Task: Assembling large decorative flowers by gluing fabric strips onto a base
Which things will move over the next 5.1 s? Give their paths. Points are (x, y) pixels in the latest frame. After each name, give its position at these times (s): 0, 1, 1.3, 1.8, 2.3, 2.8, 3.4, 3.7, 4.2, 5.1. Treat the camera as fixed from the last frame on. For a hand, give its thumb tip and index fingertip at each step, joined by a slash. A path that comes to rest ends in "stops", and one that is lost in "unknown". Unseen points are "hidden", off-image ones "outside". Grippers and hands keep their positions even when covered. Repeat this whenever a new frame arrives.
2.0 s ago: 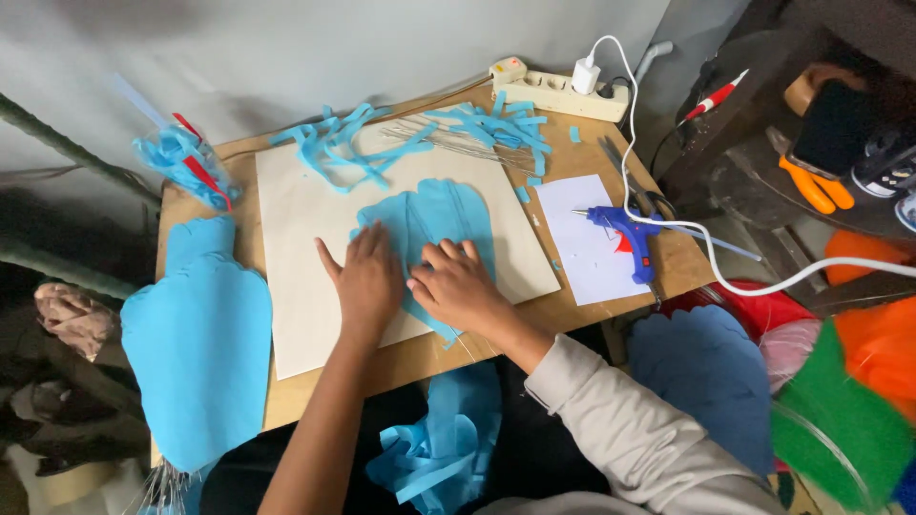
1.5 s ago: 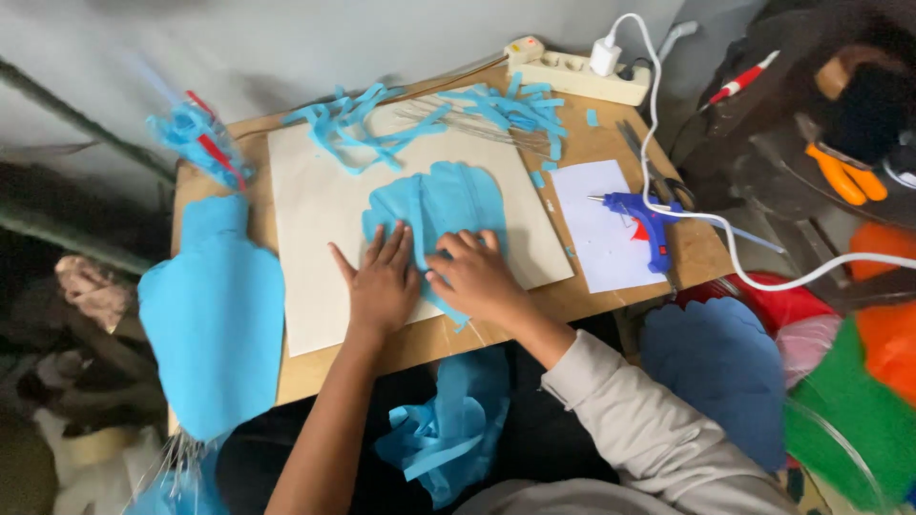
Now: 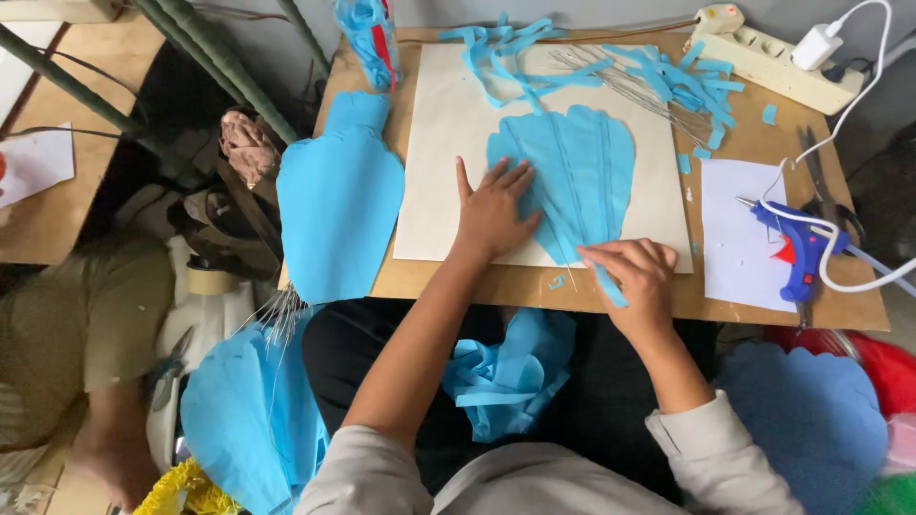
blue hot glue gun: (799, 233) (799, 233) (799, 233) (799, 233) (799, 233) (799, 232) (817, 251) (728, 275) (596, 195) (574, 181)
light blue fabric strip: (607, 283) (478, 133) stops
left hand: (538, 216)/(532, 172) (541, 202)/(541, 159) (544, 202)/(540, 155) (545, 203)/(537, 157) (544, 204)/(536, 156) (539, 205)/(529, 157) (541, 204)/(525, 157) (548, 210)/(526, 159) (550, 221)/(523, 155) (547, 219)/(517, 153)
right hand: (584, 264)/(579, 252) (832, 356)/(789, 364) unknown

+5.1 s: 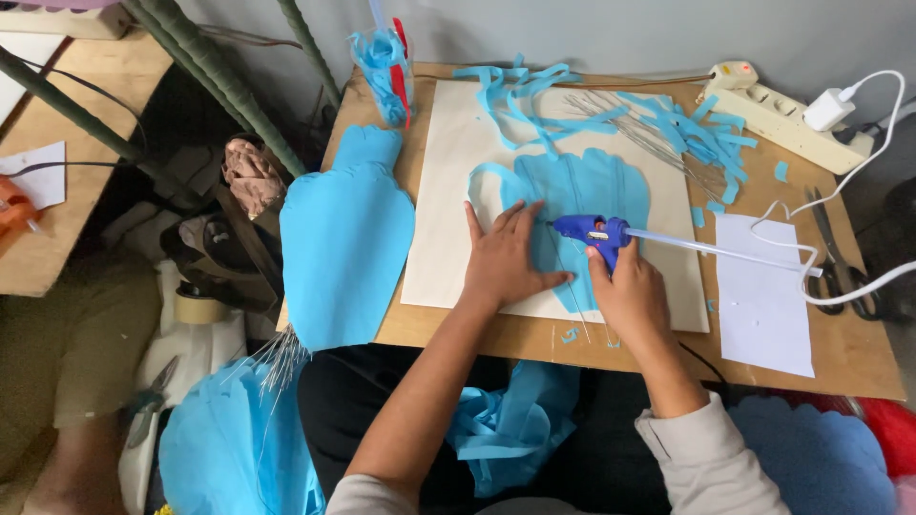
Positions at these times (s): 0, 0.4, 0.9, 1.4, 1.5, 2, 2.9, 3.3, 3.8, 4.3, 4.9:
blue hot glue gun: (595, 233) (595, 240) (599, 247) (607, 250) (605, 252) (607, 259) (615, 270) (617, 273) (618, 280) (624, 282) (810, 289)
left hand: (571, 276)/(541, 205) (570, 278)/(540, 205) (571, 280)/(540, 205) (571, 279)/(540, 205) (570, 279)/(541, 205) (572, 281)/(542, 205) (573, 286)/(542, 206) (575, 289)/(543, 206) (575, 293)/(544, 208) stops
right hand: (591, 250)/(612, 244) (590, 256)/(614, 252) (593, 265)/(616, 259) (602, 266)/(621, 263) (600, 269)/(620, 264) (603, 276)/(623, 269) (612, 287)/(631, 276) (613, 292)/(632, 282) (614, 298)/(633, 290) (621, 303)/(641, 290) (807, 311)/(820, 318)

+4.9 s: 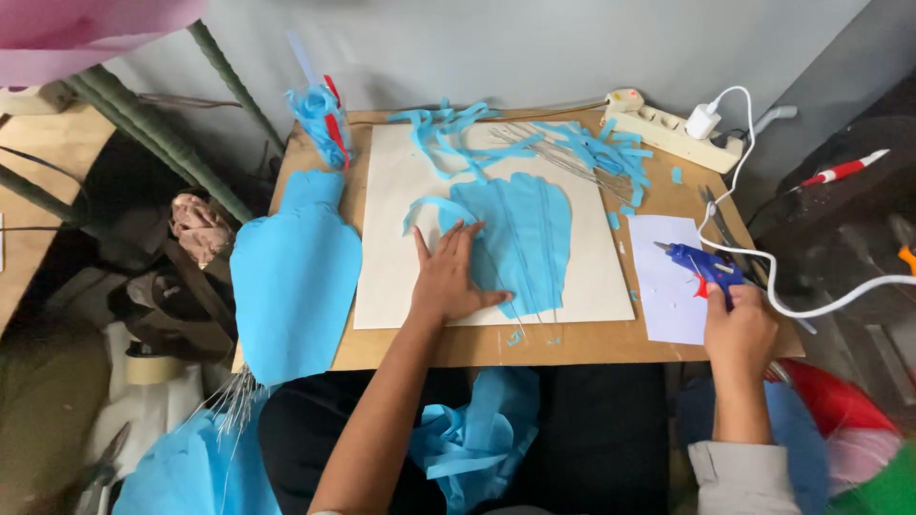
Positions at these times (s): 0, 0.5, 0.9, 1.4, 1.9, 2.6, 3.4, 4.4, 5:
light blue fabric strip: (437, 203) (437, 203) (450, 205) (504, 273) (508, 288) (504, 294) (489, 274) (498, 305) (502, 290)
left hand: (513, 300)/(478, 225) (512, 300)/(475, 228) (510, 302)/(469, 235) (507, 301)/(471, 240) (503, 302)/(470, 241) (503, 306)/(472, 241) (508, 302)/(473, 241) (481, 263)/(483, 230) (494, 254)/(485, 227)
right hand: (713, 290)/(726, 295) (541, 265)/(541, 253) (480, 236)/(483, 225) (514, 275)/(504, 265) (524, 301)/(513, 286) (520, 305)/(515, 293) (496, 280)/(487, 261) (506, 322)/(505, 303) (510, 316)/(509, 301)

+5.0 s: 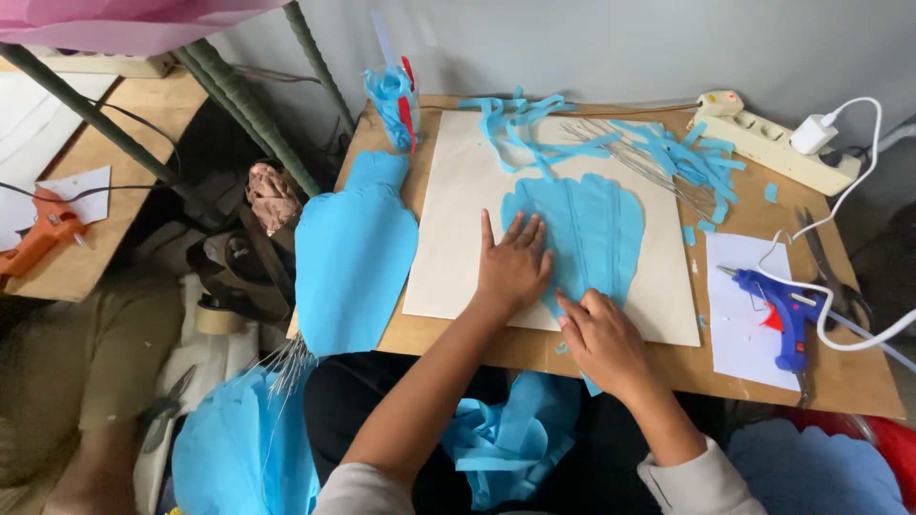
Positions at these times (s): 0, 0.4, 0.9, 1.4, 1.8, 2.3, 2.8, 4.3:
blue hot glue gun: (784, 300) (784, 300) (784, 300) (784, 300) (784, 300) (777, 303) (801, 309) (609, 303)
light blue fabric strip: (552, 293) (554, 291) (559, 305) (572, 318) (544, 247) stops
left hand: (550, 255)/(544, 226) (545, 224)/(534, 188) (546, 305)/(559, 285) (541, 309)/(552, 286) (542, 310)/(546, 291) (535, 309)/(554, 276) (564, 320)/(553, 276) (563, 333)/(542, 270)
right hand: (558, 322)/(559, 306) (563, 318)/(555, 293) (568, 318)/(559, 296) (586, 361)/(592, 333) (561, 218)/(559, 189) (781, 336)/(795, 331) (793, 352)/(795, 341) (600, 323)/(624, 296)

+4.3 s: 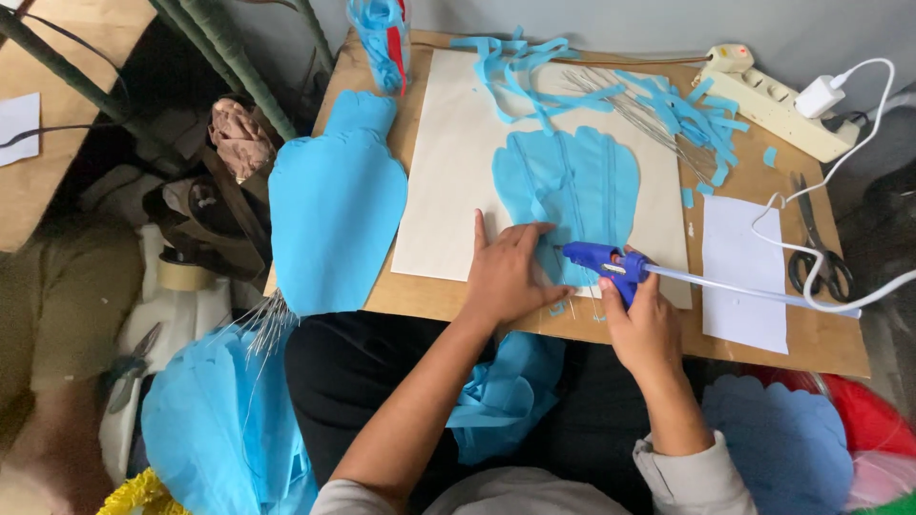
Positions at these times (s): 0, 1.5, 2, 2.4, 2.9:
blue hot glue gun: (611, 265) (624, 291) (627, 300) (632, 303) (612, 278)
right hand: (606, 284)/(631, 258) (621, 306)/(648, 295) (626, 321)/(658, 310) (630, 322)/(662, 309) (608, 299)/(633, 268)

